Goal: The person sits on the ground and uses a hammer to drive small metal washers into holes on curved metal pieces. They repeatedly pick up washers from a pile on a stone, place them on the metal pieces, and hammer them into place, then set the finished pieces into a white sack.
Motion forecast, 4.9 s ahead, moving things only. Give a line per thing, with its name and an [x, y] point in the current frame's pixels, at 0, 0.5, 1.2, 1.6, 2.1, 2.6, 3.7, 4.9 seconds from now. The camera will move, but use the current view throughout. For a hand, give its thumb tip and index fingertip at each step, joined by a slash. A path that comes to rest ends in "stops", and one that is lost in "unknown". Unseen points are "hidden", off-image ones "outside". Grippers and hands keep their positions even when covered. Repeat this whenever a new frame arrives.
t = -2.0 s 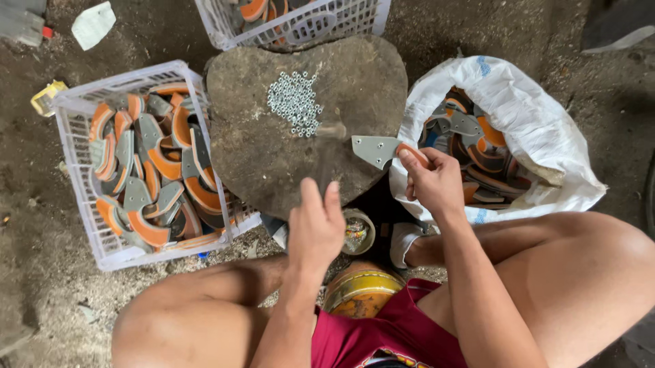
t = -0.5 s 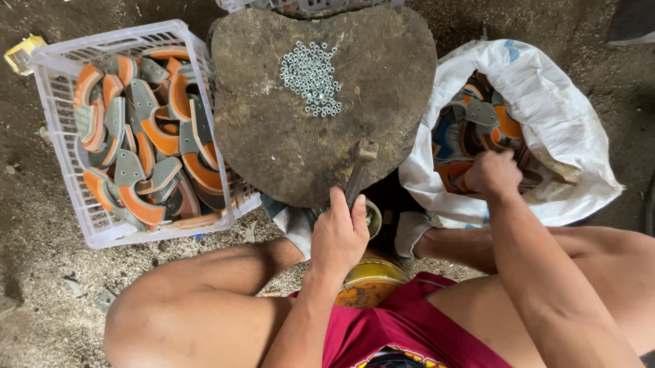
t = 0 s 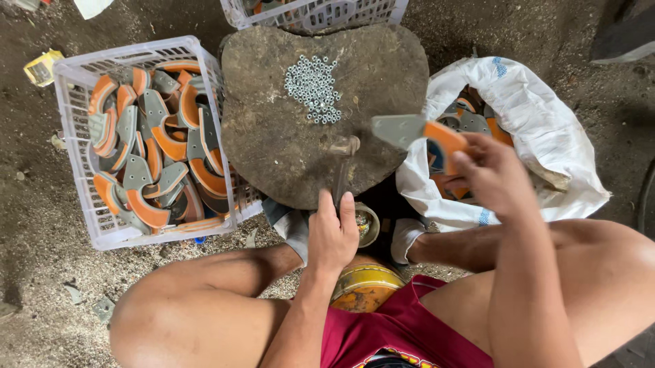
hammer: [342, 167] [357, 165] [358, 161] [357, 161] [356, 160] [355, 160] [388, 155] [359, 163]
curved grey and orange metal piece: [422, 131] [401, 141] [385, 144] [385, 144] [385, 141] [387, 138] [411, 141] [382, 146]
left hand: [351, 195]/[342, 201] [358, 191]/[338, 182] [361, 190]/[345, 190] [360, 190]/[341, 184] [359, 188]/[340, 182] [359, 187]/[345, 186] [386, 194]/[370, 182] [360, 190]/[344, 191]
right hand: [457, 152]/[454, 136] [425, 162]/[426, 156] [334, 106]/[335, 96] [392, 133]/[394, 125] [391, 141]/[392, 131] [396, 139]/[399, 124] [411, 146]/[420, 138] [330, 98]/[330, 92]

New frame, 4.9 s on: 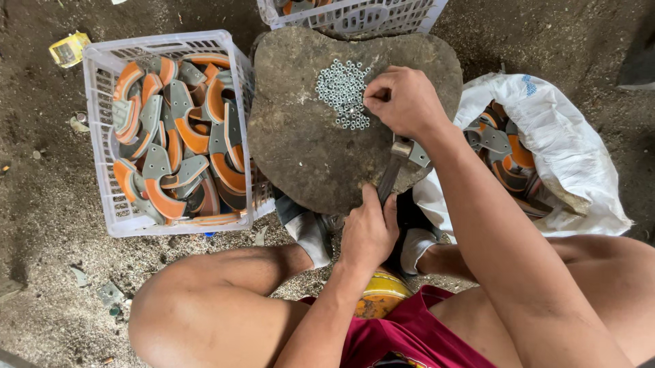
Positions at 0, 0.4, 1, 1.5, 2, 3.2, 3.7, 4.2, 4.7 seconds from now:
hammer: [394, 169] [391, 167] [388, 164] [399, 164] [411, 173] [390, 169] [397, 178] stops
curved grey and orange metal piece: [420, 154] [425, 148] [428, 144] [438, 147] [441, 149] [443, 148] [416, 152] [416, 152] [407, 146]
left hand: [393, 196]/[375, 196] [392, 194]/[371, 189] [390, 193]/[370, 189] [402, 195]/[382, 194] [411, 197]/[391, 193] [393, 196]/[376, 197] [395, 205]/[377, 205] stops
right hand: [371, 102]/[371, 96] [433, 159]/[430, 150] [428, 161]/[422, 149] [441, 151]/[445, 148] [442, 151]/[449, 143] [441, 151]/[446, 144] [402, 118]/[401, 109] [371, 117]/[370, 115] [404, 136]/[404, 131]

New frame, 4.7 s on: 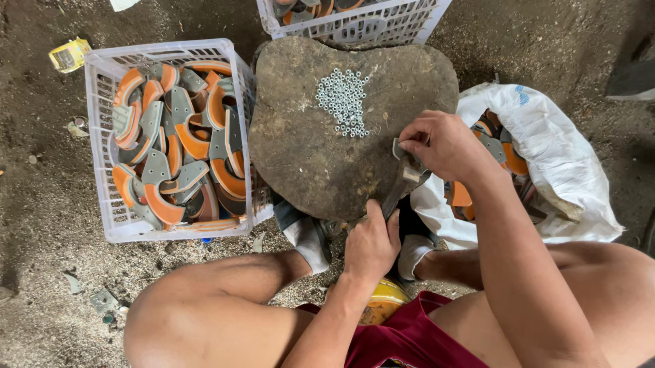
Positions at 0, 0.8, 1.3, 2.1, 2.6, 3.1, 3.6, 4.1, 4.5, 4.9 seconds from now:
hammer: [401, 188] [402, 190] [400, 189] [397, 184] [412, 193] [389, 175] [383, 174] [393, 177] [387, 165] [393, 153]
curved grey and orange metal piece: [411, 156] [414, 158] [414, 155] [438, 157] [451, 163] [444, 162] stops
left hand: [397, 213]/[378, 213] [397, 214]/[376, 210] [396, 213]/[376, 210] [395, 210]/[377, 210] [419, 217]/[405, 201] [405, 213]/[393, 206] [397, 200]/[385, 186] [405, 188]/[388, 185] [402, 198]/[391, 181] [400, 198]/[386, 188]
right hand: [407, 146]/[406, 141] [419, 153]/[397, 143] [411, 151]/[402, 142] [435, 164]/[443, 164] [433, 166]/[436, 165] stops

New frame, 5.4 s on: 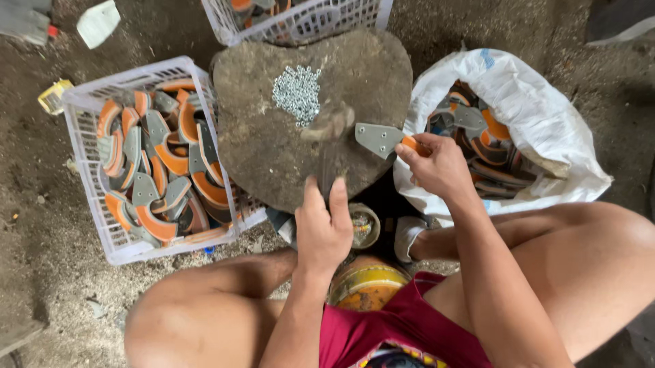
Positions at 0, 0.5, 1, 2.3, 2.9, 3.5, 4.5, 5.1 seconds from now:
hammer: [329, 148] [332, 173] [330, 175] [366, 169] [333, 183] [333, 181] [333, 181] [346, 171]
curved grey and orange metal piece: [398, 141] [403, 153] [406, 150] [406, 150] [385, 69] hidden hidden hidden
curved grey and orange metal piece: hidden hidden hidden hidden hidden [443, 178] [423, 129] [398, 147]
left hand: [341, 187]/[333, 188] [340, 198]/[334, 204] [339, 199]/[332, 205] [364, 196]/[350, 188] [346, 207]/[340, 209] [343, 205]/[334, 206] [342, 206]/[330, 208] [350, 197]/[342, 201]
right hand: [400, 149]/[405, 153] [415, 149]/[411, 167] [408, 155]/[405, 156] [402, 156]/[411, 151] [412, 82]/[413, 69] [453, 161]/[457, 158] [467, 144]/[458, 146] [425, 175]/[424, 177]

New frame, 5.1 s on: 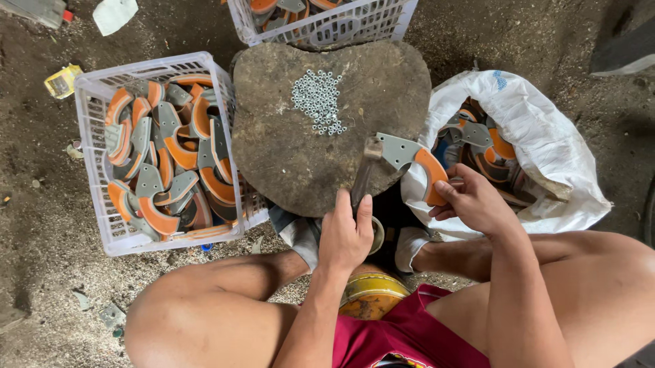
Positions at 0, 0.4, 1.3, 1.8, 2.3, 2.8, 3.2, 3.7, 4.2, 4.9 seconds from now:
hammer: [365, 172] [375, 168] [377, 168] [376, 169] [374, 169] [372, 169] [371, 167] [394, 156] [393, 156] [373, 173]
curved grey and orange metal piece: [414, 153] [416, 152] [405, 152] [405, 152] [401, 151] [403, 151] [408, 149] [416, 151] stops
left hand: [369, 198]/[359, 202] [377, 196]/[362, 198] [377, 195]/[362, 197] [377, 195]/[361, 197] [376, 194]/[361, 196] [376, 194]/[361, 196] [375, 194]/[361, 197] [390, 194]/[374, 190] [392, 198]/[377, 193] [374, 198]/[353, 194]
right hand: [439, 182]/[437, 185] [442, 179]/[441, 181] [347, 105]/[340, 101] [348, 105]/[345, 104] [409, 153]/[408, 144] [408, 154]/[408, 141] [414, 155]/[422, 136] [427, 156]/[423, 158] [425, 157]/[424, 155] [428, 151]/[435, 138]

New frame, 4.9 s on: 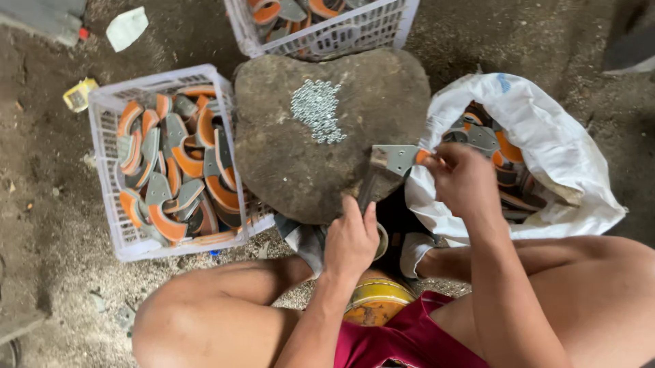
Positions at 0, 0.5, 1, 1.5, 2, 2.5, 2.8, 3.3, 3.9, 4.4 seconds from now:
hammer: [372, 179] [361, 180] [367, 178] [365, 173] [405, 195] [331, 185] [352, 165] [371, 171] [376, 173] [376, 174]
curved grey and orange metal piece: [413, 156] [398, 165] [415, 171] [425, 175] [431, 206] [399, 187] [417, 148] [413, 147] [417, 155] [417, 155]
left hand: [373, 204]/[353, 199] [366, 206]/[356, 211] [372, 205]/[355, 210] [373, 201]/[357, 206] [413, 233]/[387, 209] [385, 194]/[384, 188] [372, 192]/[361, 196] [376, 196]/[358, 197] [378, 198]/[363, 199] [375, 198]/[356, 196]
right hand: [426, 156]/[434, 142] [349, 142]/[346, 134] [412, 113]/[414, 112] [443, 180]/[442, 178] [445, 217]/[440, 211] [443, 198]/[440, 195] [469, 161]/[468, 162] [469, 159]/[474, 158] [466, 175]/[468, 176] [437, 167]/[434, 159]

